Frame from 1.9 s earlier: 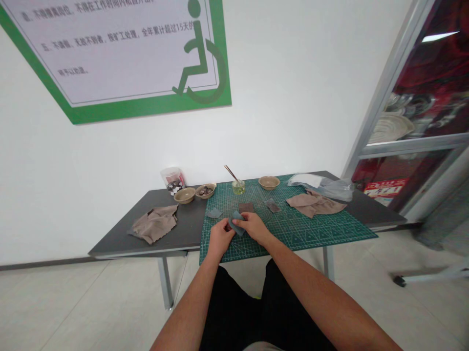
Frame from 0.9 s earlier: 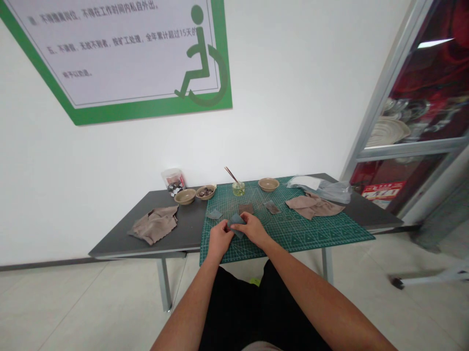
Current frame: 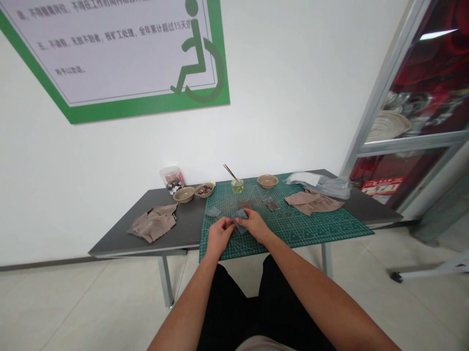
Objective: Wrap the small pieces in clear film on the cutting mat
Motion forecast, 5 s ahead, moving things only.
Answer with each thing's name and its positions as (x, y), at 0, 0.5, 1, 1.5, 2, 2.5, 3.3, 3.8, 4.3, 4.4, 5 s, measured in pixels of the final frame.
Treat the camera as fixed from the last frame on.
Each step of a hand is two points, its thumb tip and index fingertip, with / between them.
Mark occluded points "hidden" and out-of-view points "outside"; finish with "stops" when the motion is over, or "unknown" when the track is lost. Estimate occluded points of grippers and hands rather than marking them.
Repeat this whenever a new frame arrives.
translucent gray film square: (240, 220) (239, 220) (238, 221) (238, 222) (238, 219) (239, 222) (240, 219) (234, 227) (235, 225) stops
small dark brown piece: (231, 224) (229, 224) (228, 225) (228, 226) (229, 225) (230, 226) (229, 223) (221, 219) (230, 221) (230, 222) hidden
left hand: (234, 225)/(233, 227) (233, 226)/(232, 227) (233, 226)/(234, 227) (234, 226)/(234, 226) (233, 227)/(232, 227) (233, 228)/(233, 230) (233, 224)/(232, 224) (227, 218)/(225, 214) (235, 223)/(234, 225) (235, 225)/(236, 222) (229, 228)/(234, 229)
right hand: (235, 219)/(238, 219) (235, 220)/(235, 220) (234, 222)/(233, 224) (235, 222)/(234, 223) (235, 222)/(234, 223) (235, 222)/(236, 226) (236, 217)/(235, 221) (232, 235)/(232, 223) (238, 224)/(235, 223) (239, 224)/(236, 222) (235, 228)/(234, 230)

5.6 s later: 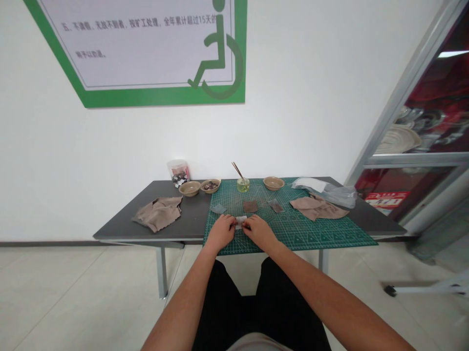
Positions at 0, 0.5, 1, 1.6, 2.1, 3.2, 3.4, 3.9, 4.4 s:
left hand: (233, 225)/(236, 228) (232, 226)/(239, 223) (233, 227)/(239, 222) (232, 228)/(239, 221) (231, 227)/(238, 220) (230, 227)/(235, 217) (230, 227)/(236, 217) (230, 226)/(239, 221) (233, 225)/(239, 222)
right hand: (242, 226)/(242, 230) (240, 225)/(240, 228) (239, 228)/(240, 230) (239, 224)/(240, 226) (241, 221)/(242, 223) (241, 224)/(242, 226) (240, 222)/(240, 225) (239, 222)/(240, 225) (240, 225)/(241, 217)

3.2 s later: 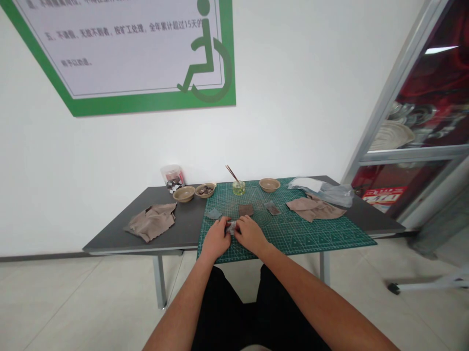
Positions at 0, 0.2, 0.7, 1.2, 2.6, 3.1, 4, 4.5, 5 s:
translucent gray film square: (232, 227) (232, 226) (231, 228) (234, 227) (227, 209) stops
translucent gray film square: (213, 214) (213, 214) (213, 214) (213, 214) (213, 214) (213, 214) (226, 209) (242, 219) (246, 219)
small dark brown piece: hidden hidden hidden hidden (216, 224) (214, 226) (213, 227) (227, 221) (229, 221)
left hand: (226, 233)/(231, 221) (226, 233)/(231, 222) (225, 232)/(235, 225) (228, 230)/(234, 227) (222, 223)/(221, 223) (220, 226)/(218, 224) (218, 227)/(218, 226) (234, 220)/(235, 217) (236, 223)/(236, 220)
right hand: (237, 229)/(237, 231) (235, 227)/(236, 230) (234, 227)/(236, 230) (236, 230)/(236, 221) (231, 209)/(230, 211) (225, 214)/(224, 206) (230, 203)/(231, 202) (245, 213)/(244, 210) (242, 217)/(246, 214)

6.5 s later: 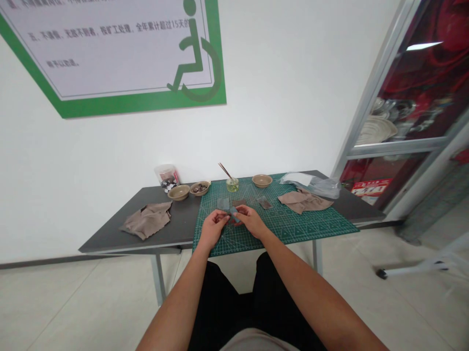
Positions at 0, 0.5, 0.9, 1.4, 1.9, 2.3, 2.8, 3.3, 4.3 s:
right hand: (233, 214)/(233, 212) (237, 214)/(238, 211) (237, 210)/(237, 210) (242, 205)/(244, 205) (238, 212)/(240, 211) (236, 213)/(239, 214) (231, 217)/(233, 217) stops

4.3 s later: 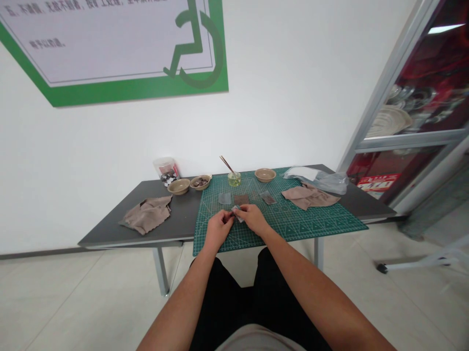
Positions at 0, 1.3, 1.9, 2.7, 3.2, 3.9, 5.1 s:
left hand: (232, 218)/(232, 220) (230, 214)/(230, 212) (230, 212)/(231, 214) (232, 216)/(230, 218) (232, 218)/(229, 220) (234, 219)/(231, 223) (229, 213)/(228, 210)
right hand: (234, 210)/(234, 216) (238, 203)/(237, 205) (234, 210)/(234, 211) (232, 212)/(231, 213) (232, 211)/(231, 216) (232, 211)/(232, 217) (233, 216)/(237, 206)

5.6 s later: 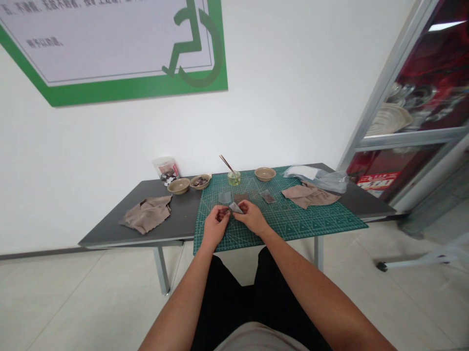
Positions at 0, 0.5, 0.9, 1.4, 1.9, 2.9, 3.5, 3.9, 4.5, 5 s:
translucent gray film square: (236, 208) (237, 210) (230, 212) (229, 213) (227, 210) (229, 208) (229, 211) (230, 212) (237, 211) (234, 217)
right hand: (234, 215)/(235, 210) (235, 215)/(231, 209) (234, 216)/(225, 209) (234, 218)/(224, 209) (233, 218)/(224, 208) (234, 214)/(229, 204) (234, 219)/(224, 208) (235, 217)/(227, 206) (232, 215)/(235, 208) (233, 220)/(233, 219)

